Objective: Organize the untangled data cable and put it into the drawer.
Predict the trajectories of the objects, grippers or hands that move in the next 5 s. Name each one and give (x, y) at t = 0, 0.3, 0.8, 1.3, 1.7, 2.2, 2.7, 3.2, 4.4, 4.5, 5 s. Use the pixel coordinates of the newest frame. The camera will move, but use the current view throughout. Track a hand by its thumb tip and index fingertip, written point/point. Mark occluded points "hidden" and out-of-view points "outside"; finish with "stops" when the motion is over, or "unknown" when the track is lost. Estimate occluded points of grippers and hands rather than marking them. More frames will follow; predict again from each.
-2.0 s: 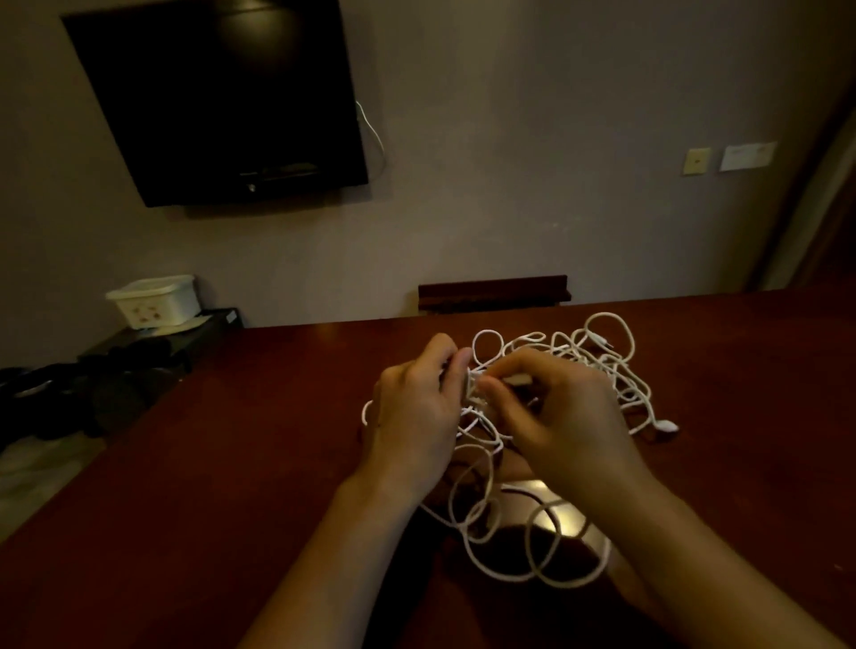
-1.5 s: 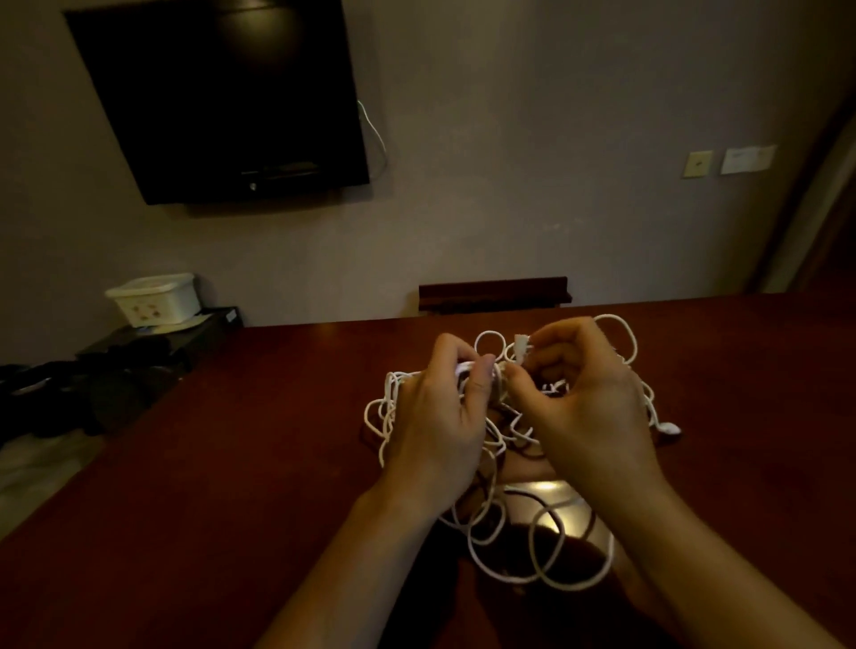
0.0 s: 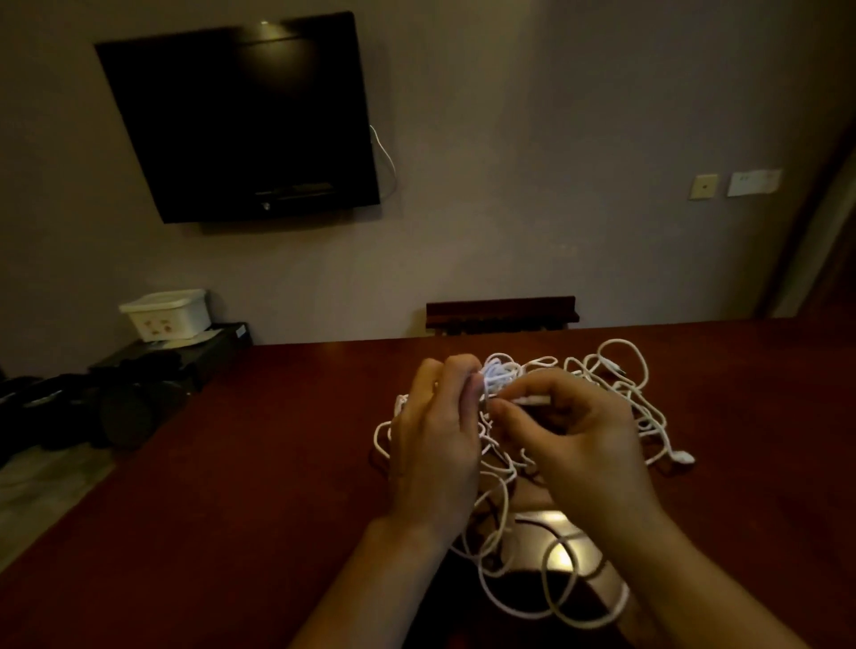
bundled white data cable: (495, 381) (515, 381) (507, 373) (504, 378) (496, 386) (511, 393) (494, 388) (488, 417) outside outside outside
left hand: (475, 373)/(487, 373) (506, 377)/(521, 373) (508, 378)/(507, 363) (506, 382)/(506, 371) (490, 393)/(501, 374) (498, 389)/(503, 373) (474, 378)/(485, 369) (465, 373)/(466, 400) outside outside outside
right hand: (495, 414)/(498, 398) (525, 398)/(524, 372) (531, 386)/(525, 354) (527, 390)/(520, 362) (518, 403)/(497, 381) (526, 404)/(521, 378) (523, 407)/(519, 356) (490, 421)/(481, 392) outside outside outside

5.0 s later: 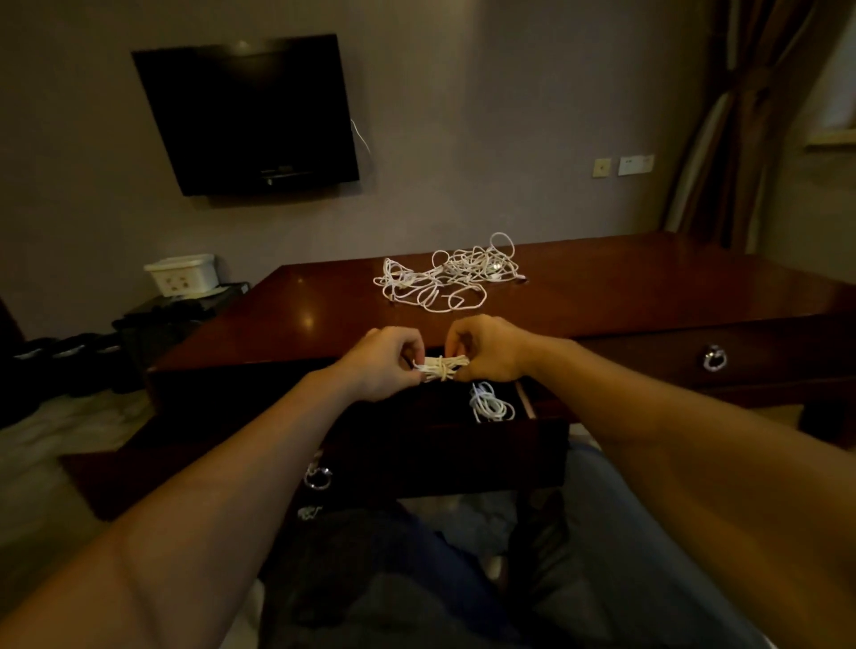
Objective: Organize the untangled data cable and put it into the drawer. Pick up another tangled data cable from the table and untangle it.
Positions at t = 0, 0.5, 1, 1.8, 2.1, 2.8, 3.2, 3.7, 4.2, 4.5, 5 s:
bundled white data cable: (440, 368) (450, 409) (461, 412) (461, 412) hidden hidden hidden hidden hidden hidden hidden
tangled pile of white cables: (449, 276) (449, 276) (449, 276) (449, 276) (449, 276) (447, 271) (446, 269) (445, 266) (445, 262) (447, 265) (441, 238)
left hand: (421, 378)/(419, 366) (429, 403)/(428, 382) (449, 402)/(449, 396) (429, 314)/(427, 292) (437, 288)/(432, 274) (437, 279)/(436, 281) (444, 281)/(437, 261) (431, 283)/(429, 262) (432, 273)/(432, 267) (425, 278)/(427, 263) (447, 256)/(453, 255)
right hand: (459, 378)/(453, 358) (449, 419)/(472, 412) (475, 383)/(463, 390) (462, 319)/(458, 299) (453, 288)/(453, 279) (448, 280)/(460, 279) (451, 273)/(451, 265) (444, 282)/(442, 279) (435, 268)/(434, 262) (432, 279)/(427, 279) (437, 237)/(432, 238)

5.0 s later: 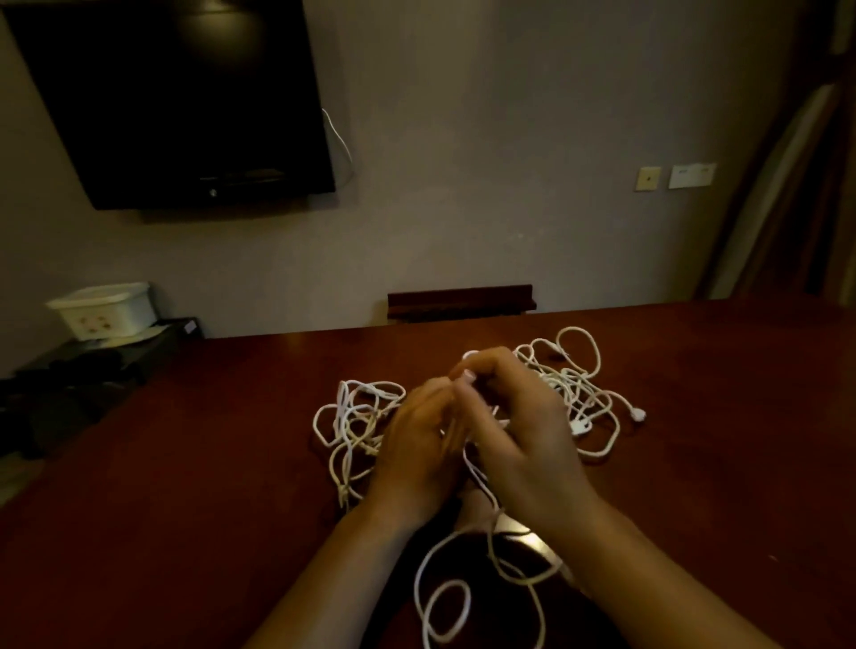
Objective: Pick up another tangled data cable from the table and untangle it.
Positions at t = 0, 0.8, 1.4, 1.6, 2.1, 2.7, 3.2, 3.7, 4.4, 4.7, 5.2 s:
white data cable: (467, 401) (473, 382) (437, 415) (438, 412) (441, 402) (448, 376) (456, 378) (459, 395) (449, 378) stops
left hand: (478, 397)/(490, 395) (489, 423)/(444, 386) (452, 382)/(450, 371) (449, 379)/(449, 369) (462, 378)/(462, 355) (452, 374)/(460, 375) (479, 383)/(450, 359) (464, 382)/(446, 334) (448, 371)/(432, 333) (453, 359)/(457, 343) (420, 370)/(441, 334)
right hand: (461, 382)/(451, 383) (478, 377)/(482, 377) (441, 421)/(451, 342) (457, 405)/(472, 328) (467, 384)/(452, 388) (481, 357)/(456, 350) (487, 360)/(456, 381) (480, 368)/(480, 361) (480, 364)/(460, 355) (468, 369)/(468, 353) (482, 360)/(466, 358)

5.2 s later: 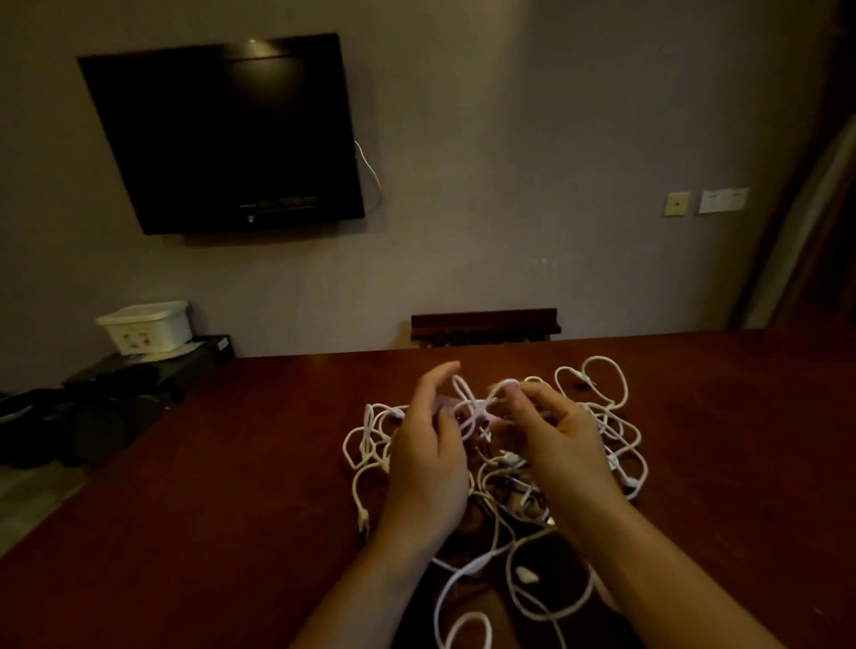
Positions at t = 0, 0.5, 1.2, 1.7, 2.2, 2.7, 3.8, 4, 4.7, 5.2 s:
white data cable: (477, 405) (465, 397) (465, 401) (482, 394) (492, 409) (490, 395) (468, 397) (472, 393) (450, 400) (479, 404)
left hand: (446, 398)/(467, 364) (459, 398)/(455, 369) (478, 403)/(465, 359) (453, 386)/(474, 382) (474, 389)/(484, 394) (460, 368)/(482, 392) (500, 427)/(487, 402) (498, 416)/(495, 414) (440, 385)/(433, 346) (460, 398)/(474, 380)
right hand: (508, 390)/(492, 387) (502, 397)/(491, 374) (497, 392)/(485, 374) (510, 393)/(511, 359) (512, 394)/(507, 371) (510, 394)/(501, 357) (496, 406)/(471, 394) (499, 403)/(481, 387) (463, 443)/(445, 424) (497, 395)/(487, 358)

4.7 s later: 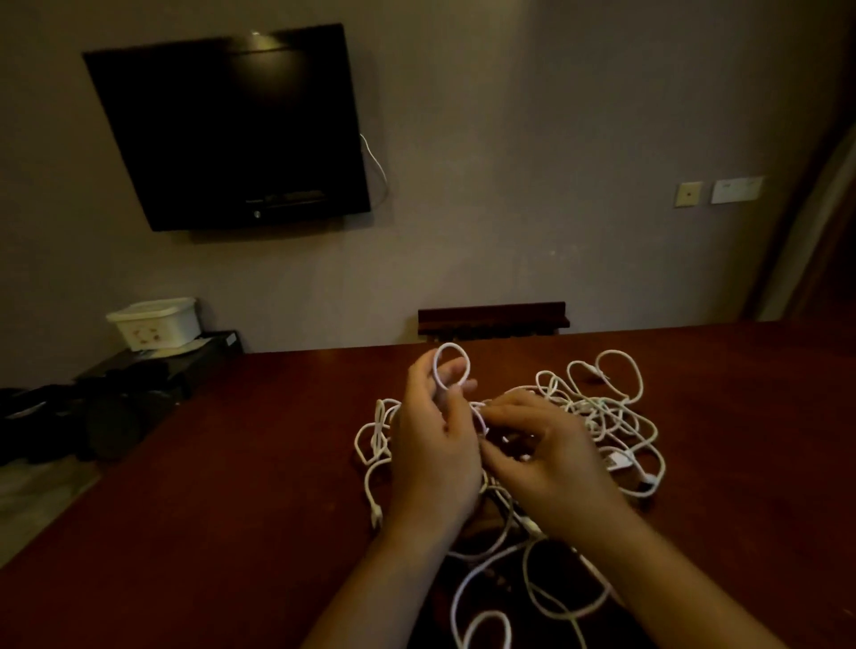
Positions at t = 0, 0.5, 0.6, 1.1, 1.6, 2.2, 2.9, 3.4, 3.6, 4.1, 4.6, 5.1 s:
white data cable: (463, 395) (493, 400) (499, 402) (500, 408) (468, 385) (449, 401) (435, 401) (480, 397) (504, 406) (509, 414) (491, 385) (471, 393)
left hand: (453, 380)/(445, 340) (473, 393)/(488, 375) (479, 396)/(487, 377) (518, 410)/(512, 435) (441, 346)/(462, 388) (435, 354)/(471, 397) (407, 350)/(473, 368) (481, 384)/(471, 330) (517, 430)/(517, 383) (495, 405)/(489, 435) (477, 381)/(496, 412) (469, 372)/(499, 375)
right hand: (477, 439)/(458, 420) (512, 390)/(500, 352) (515, 394)/(497, 365) (525, 399)/(523, 378) (498, 405)/(484, 403) (492, 396)/(469, 404) (446, 427)/(422, 422) (495, 406)/(481, 415) (504, 413)/(487, 417) (526, 368)/(482, 422) (509, 385)/(484, 365) (483, 407)/(457, 370)

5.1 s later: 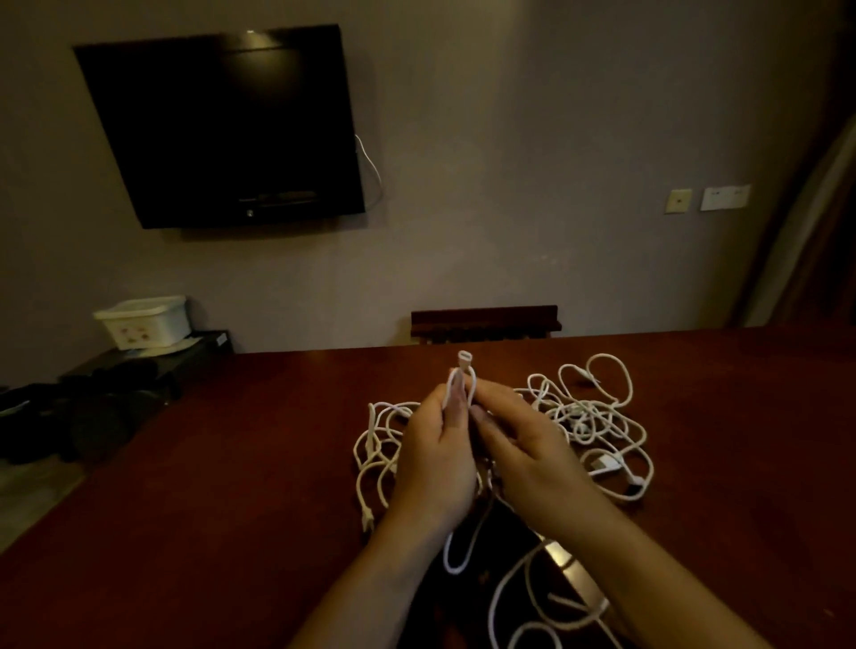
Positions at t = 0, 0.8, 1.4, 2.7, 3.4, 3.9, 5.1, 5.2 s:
white data cable: (463, 396) (417, 406) (472, 396) (470, 400) (423, 422) (419, 411) (459, 399) (461, 404)
left hand: (461, 375)/(491, 378) (382, 351)/(450, 392) (468, 369)/(435, 361) (497, 393)/(507, 404) (394, 354)/(419, 389) (406, 361)/(460, 378) (436, 373)/(445, 377) (435, 374)/(442, 376)
right hand: (474, 410)/(448, 373) (457, 420)/(437, 425) (496, 390)/(478, 404) (498, 391)/(491, 387) (448, 439)/(437, 440) (453, 414)/(434, 415) (488, 396)/(465, 391) (487, 403)/(469, 393)

